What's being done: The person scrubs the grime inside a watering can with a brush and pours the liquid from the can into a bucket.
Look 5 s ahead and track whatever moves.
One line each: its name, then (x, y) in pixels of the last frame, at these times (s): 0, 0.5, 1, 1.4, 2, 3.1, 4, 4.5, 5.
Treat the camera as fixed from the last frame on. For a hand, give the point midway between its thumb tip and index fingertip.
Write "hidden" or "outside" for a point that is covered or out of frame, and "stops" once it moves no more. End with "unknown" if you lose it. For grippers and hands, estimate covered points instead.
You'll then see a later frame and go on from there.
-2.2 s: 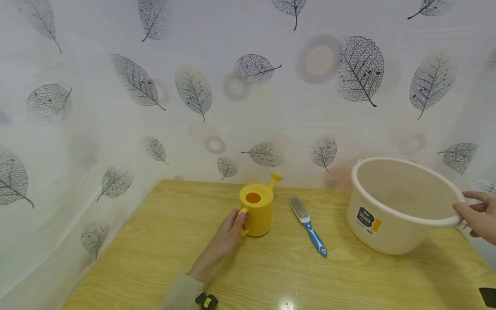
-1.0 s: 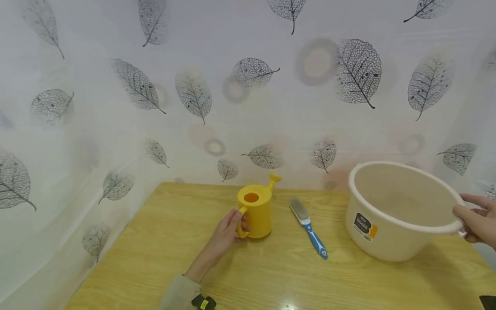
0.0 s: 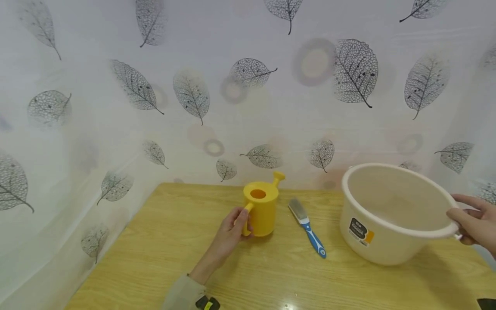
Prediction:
yellow watering can: (261, 209) (261, 209) (259, 205) (257, 203) (265, 199) (280, 187) (300, 174) (303, 172) (309, 170)
cream plastic bucket: hidden (390, 217) (388, 218) (387, 218) (384, 220) (376, 221) stops
left hand: (249, 214) (250, 215) (251, 212) (251, 211) (259, 213) (276, 206) (299, 198) (305, 196) (313, 196)

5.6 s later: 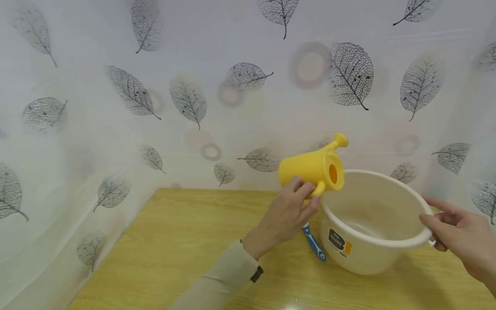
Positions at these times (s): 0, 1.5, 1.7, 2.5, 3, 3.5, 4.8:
yellow watering can: (313, 171) (320, 166) (321, 165) (325, 165) (329, 167) (333, 169) (345, 166)
left hand: (319, 199) (326, 197) (328, 197) (327, 198) (329, 201) (332, 202) (335, 195)
right hand: (421, 204) (424, 202) (424, 201) (423, 200) (422, 196) (406, 182) (407, 181)

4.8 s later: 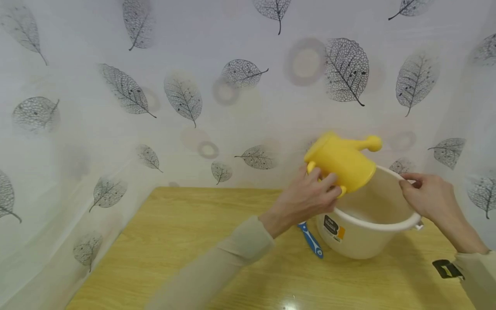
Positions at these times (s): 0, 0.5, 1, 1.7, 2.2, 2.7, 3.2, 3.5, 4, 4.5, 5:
yellow watering can: (341, 163) (353, 163) (359, 166) (362, 167) (356, 165) (356, 168) (349, 161) (347, 162) (337, 164) (328, 163) (320, 161)
left hand: (332, 192) (337, 187) (340, 188) (341, 187) (337, 189) (344, 198) (345, 195) (344, 196) (339, 198) (331, 197) (324, 188)

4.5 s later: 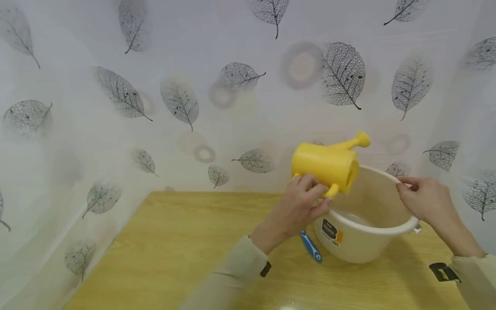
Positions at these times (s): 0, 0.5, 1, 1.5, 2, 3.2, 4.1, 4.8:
yellow watering can: (325, 166) (318, 164) (310, 163) (303, 167) (293, 172) (265, 187) (247, 205) (240, 213)
left hand: (329, 200) (322, 191) (310, 186) (298, 183) (283, 182) (253, 197) (234, 214) (227, 221)

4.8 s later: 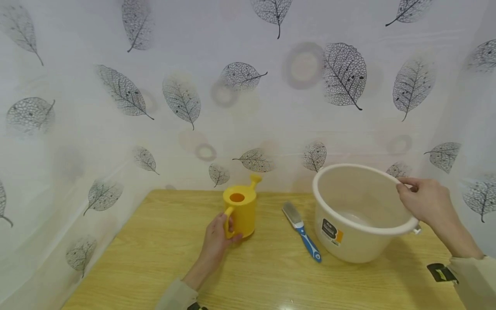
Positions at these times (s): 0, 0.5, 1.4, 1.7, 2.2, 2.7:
cream plastic bucket: (364, 214) (364, 213) (372, 213) (377, 210) (389, 204) hidden
right hand: (400, 181) (401, 180) (417, 183) (424, 182) (444, 180) unknown

